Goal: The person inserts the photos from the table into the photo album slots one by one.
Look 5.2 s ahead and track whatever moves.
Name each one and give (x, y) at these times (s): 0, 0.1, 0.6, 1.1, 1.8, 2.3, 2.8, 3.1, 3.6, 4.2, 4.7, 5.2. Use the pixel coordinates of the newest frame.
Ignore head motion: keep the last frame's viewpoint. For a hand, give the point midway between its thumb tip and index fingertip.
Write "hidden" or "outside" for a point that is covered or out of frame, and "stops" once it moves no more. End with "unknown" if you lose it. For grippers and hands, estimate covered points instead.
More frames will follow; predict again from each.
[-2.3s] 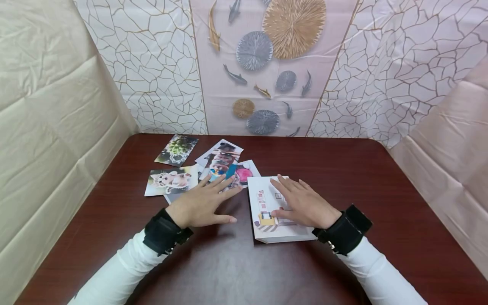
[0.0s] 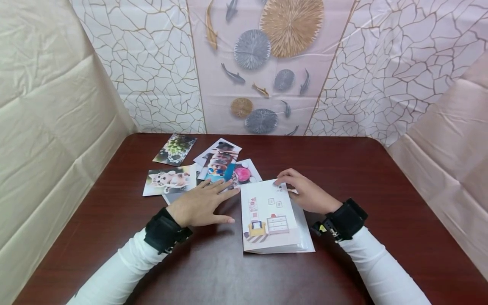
white photo album: (274, 217) (273, 218) (271, 218) (267, 218) (265, 219) (253, 218) (247, 218) stops
left hand: (242, 204) (242, 204) (244, 198) (246, 187) (237, 183) (227, 181) (217, 178) (214, 181) (213, 189) (216, 172) (214, 168) (214, 167)
right hand: (284, 188) (285, 190) (273, 187) (263, 195) (250, 211) (254, 211) (260, 212) (264, 209) (266, 206) stops

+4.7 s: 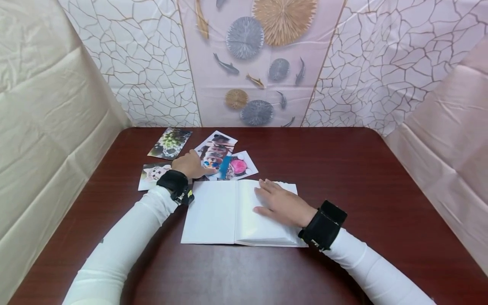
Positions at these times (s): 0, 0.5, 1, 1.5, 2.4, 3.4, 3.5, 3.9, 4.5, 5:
photo of hamster in sunglasses: (214, 159) (215, 160) (221, 154) (228, 156) (236, 148) (242, 151) (243, 151) (241, 151) stops
left hand: (209, 162) (209, 161) (215, 157) (217, 143) (221, 143) (226, 150) (227, 150) (226, 147) (229, 150) (232, 153)
right hand: (260, 199) (261, 198) (265, 192) (267, 188) (268, 188) (272, 184) (273, 184) (275, 181) (271, 179) (271, 176)

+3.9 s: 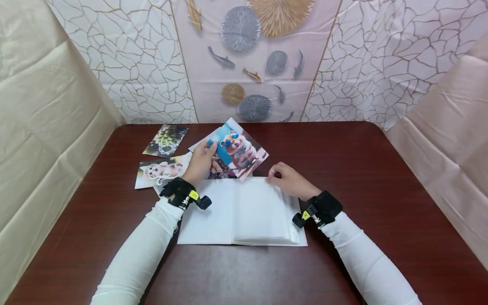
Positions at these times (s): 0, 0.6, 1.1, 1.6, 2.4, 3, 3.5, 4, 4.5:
photo of hamster in sunglasses: (237, 149) (240, 155) (236, 153) (236, 147) (248, 150) stops
left hand: (222, 145) (225, 147) (229, 151) (230, 149) (241, 149) (242, 154) (243, 153) (244, 154) (245, 160)
right hand: (273, 179) (269, 177) (269, 174) (268, 173) (269, 172) (269, 168) stops

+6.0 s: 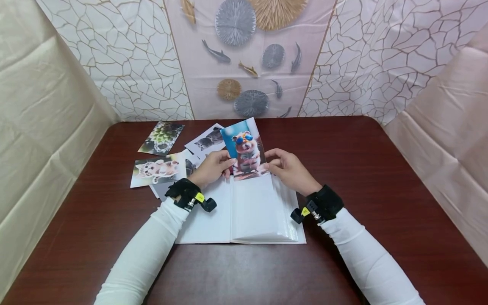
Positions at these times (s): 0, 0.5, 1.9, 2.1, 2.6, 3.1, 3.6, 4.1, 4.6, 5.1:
photo of hamster in sunglasses: (245, 150) (244, 152) (248, 157) (247, 157) (247, 159) (246, 160) (247, 165) (247, 170) (248, 176) (250, 185)
left hand: (240, 162) (237, 165) (239, 143) (237, 142) (237, 145) (237, 145) (239, 148) (242, 150) (243, 155) (246, 160)

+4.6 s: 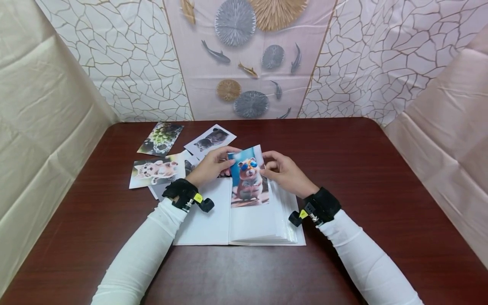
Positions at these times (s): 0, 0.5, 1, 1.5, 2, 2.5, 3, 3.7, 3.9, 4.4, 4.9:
photo of hamster in sunglasses: (248, 177) (249, 186) (250, 189) (251, 193) (251, 197) (252, 200) (253, 202) (246, 199) (243, 198) hidden hidden
left hand: (243, 156) (245, 161) (246, 163) (247, 165) (248, 168) (250, 172) (251, 173) (249, 167) (246, 168) (243, 165) (228, 160)
right hand: (265, 163) (265, 160) (264, 163) (265, 165) (265, 167) (264, 168) (264, 167) (259, 162) (256, 166) (246, 182) (244, 192)

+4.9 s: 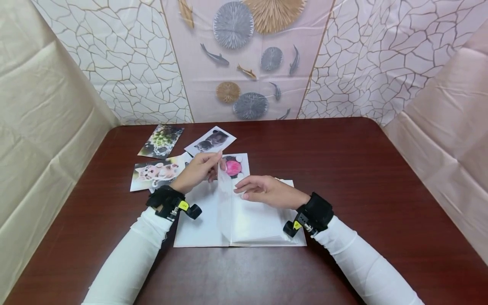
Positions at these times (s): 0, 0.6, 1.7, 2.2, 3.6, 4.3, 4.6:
photo of cat with pink heart: (228, 166) (228, 166) (220, 166) (223, 164) (222, 172) (239, 208) (234, 198)
left hand: (228, 162) (211, 169) (211, 162) (212, 163) (203, 166) (221, 182) (216, 175)
right hand: (244, 193) (246, 194) (246, 193) (247, 194) (256, 166) (252, 193) (257, 190)

